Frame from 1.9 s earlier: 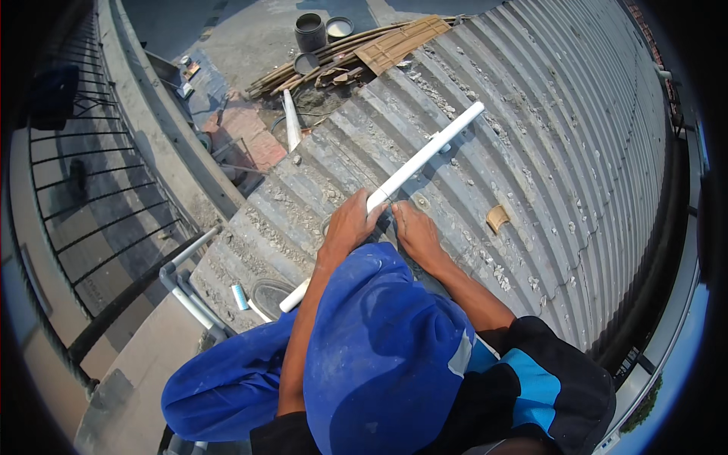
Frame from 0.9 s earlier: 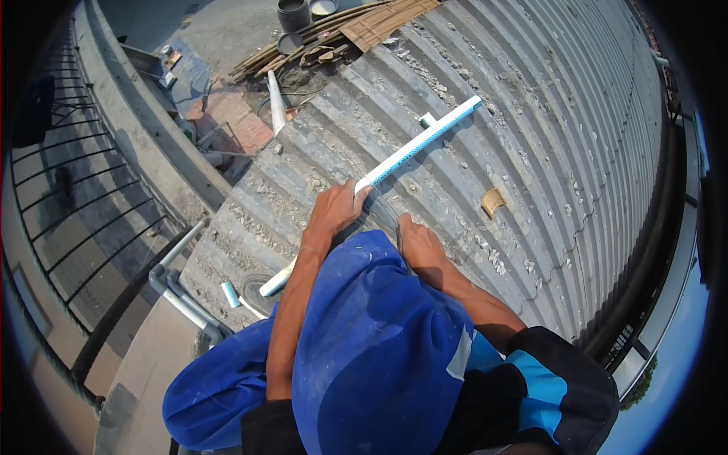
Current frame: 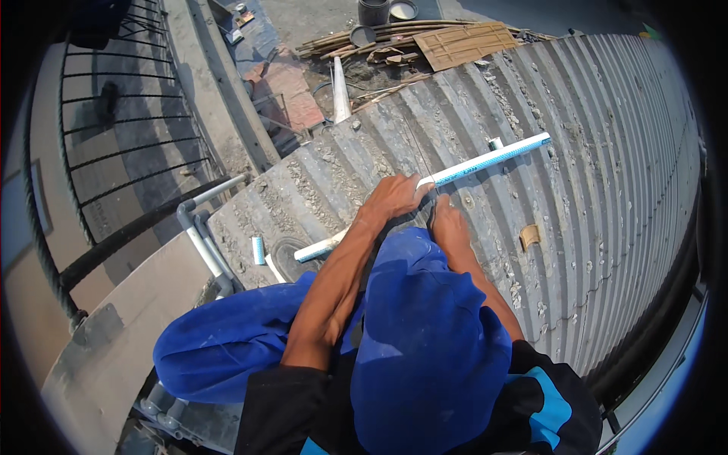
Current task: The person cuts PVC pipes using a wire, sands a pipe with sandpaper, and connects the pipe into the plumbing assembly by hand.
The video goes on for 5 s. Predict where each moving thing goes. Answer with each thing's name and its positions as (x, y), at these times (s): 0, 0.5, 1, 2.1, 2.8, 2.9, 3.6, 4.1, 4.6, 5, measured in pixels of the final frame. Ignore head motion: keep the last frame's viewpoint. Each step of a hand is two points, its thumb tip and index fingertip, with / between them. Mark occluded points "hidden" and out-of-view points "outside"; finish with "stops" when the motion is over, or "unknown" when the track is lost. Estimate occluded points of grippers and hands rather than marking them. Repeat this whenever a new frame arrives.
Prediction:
bent white PVC pipe with scorch marks: (339, 239) (343, 235) (336, 235) (337, 226) (311, 241) (329, 227) (341, 208) stops
straight white PVC pipe with blue print: (491, 158) (495, 155) (492, 157) (492, 159) (485, 145) (483, 148) (486, 160) (488, 161) (478, 149) (486, 162)
thin saw blade with red handle: (436, 191) (443, 204) (442, 212) (441, 209) (438, 195) (436, 196) (435, 210) (433, 196) (428, 190) (435, 216)
right hand: (443, 213)/(449, 212) (443, 224)/(448, 221) (451, 238)/(455, 235) (456, 235)/(458, 234) (441, 218)/(445, 215) (444, 214)/(447, 212) (441, 225)/(442, 222) (440, 218)/(442, 215) (432, 213)/(435, 208) (443, 242)/(446, 240)

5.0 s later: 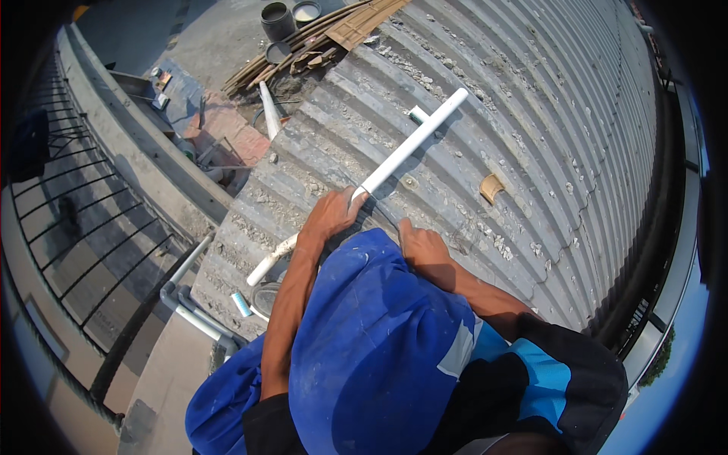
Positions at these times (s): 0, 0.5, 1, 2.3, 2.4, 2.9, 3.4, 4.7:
bent white PVC pipe with scorch marks: (290, 243) (292, 238) (290, 245) (174, 239) (174, 237) (203, 218) (290, 180) (343, 180)
straight white PVC pipe with blue print: (416, 139) (423, 140) (417, 134) (354, 94) (363, 92) (445, 122) (448, 128) (448, 128)
thin saw blade with red handle: (387, 213) (378, 200) (388, 197) (411, 238) stops
left hand: (362, 192)/(352, 198) (367, 192)/(358, 197) (363, 192)/(354, 192) (94, 189)/(107, 172) (90, 183)/(105, 164) (106, 173)/(132, 178) (166, 156)/(205, 166) (245, 163)/(255, 115)
right hand: (404, 235)/(408, 231) (389, 213)/(392, 208) (406, 220)/(415, 219) (348, 123)/(334, 107) (363, 105)/(343, 98) (434, 121)/(442, 109) (324, 213)/(335, 184) (379, 189)/(376, 199)

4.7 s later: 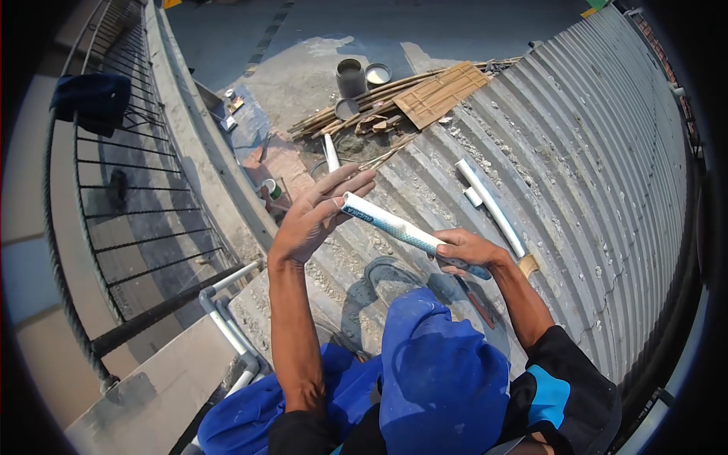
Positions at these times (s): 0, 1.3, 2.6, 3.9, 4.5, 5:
bent white PVC pipe with scorch marks: (412, 235) (313, 215) (320, 257) (245, 341) (231, 305) (228, 281)
left hand: (344, 202)/(352, 168) (238, 241)/(246, 228) (242, 304)/(257, 298) (192, 370)/(203, 337) (226, 302)/(234, 290) (226, 269)/(235, 268)
right hand: (437, 249)/(431, 259) (364, 213)/(344, 191) (340, 256)/(371, 239) (288, 321)/(299, 318) (286, 300)/(307, 313) (363, 229)/(373, 237)

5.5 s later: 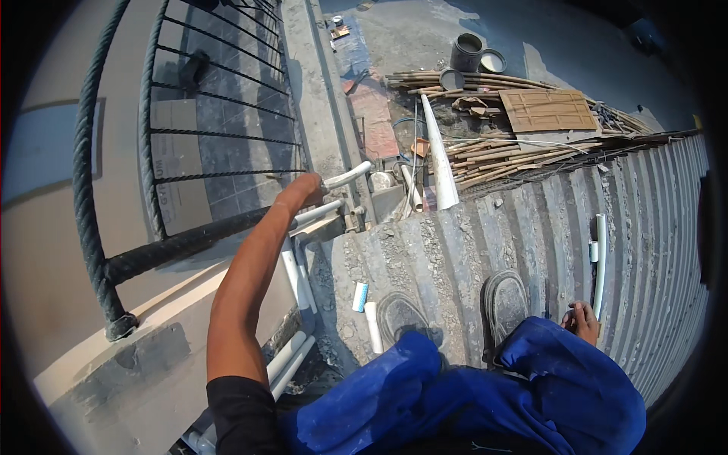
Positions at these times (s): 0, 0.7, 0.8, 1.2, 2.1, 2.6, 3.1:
bent white PVC pipe with scorch marks: (326, 185) (335, 212) (335, 211) (345, 157) (323, 192) (317, 209) (304, 220)
left hand: (322, 193)/(317, 191) (338, 217)/(328, 219) (335, 217)/(325, 216) (352, 182)/(350, 171) (340, 174)/(337, 189) (322, 190)/(333, 208) (315, 200)/(326, 215)
right hand: (578, 302)/(569, 306) (567, 345)/(562, 348) (565, 347)/(560, 350) (562, 354)/(558, 356) (561, 340)/(558, 342) (560, 345)/(556, 348) (556, 358)/(551, 360)

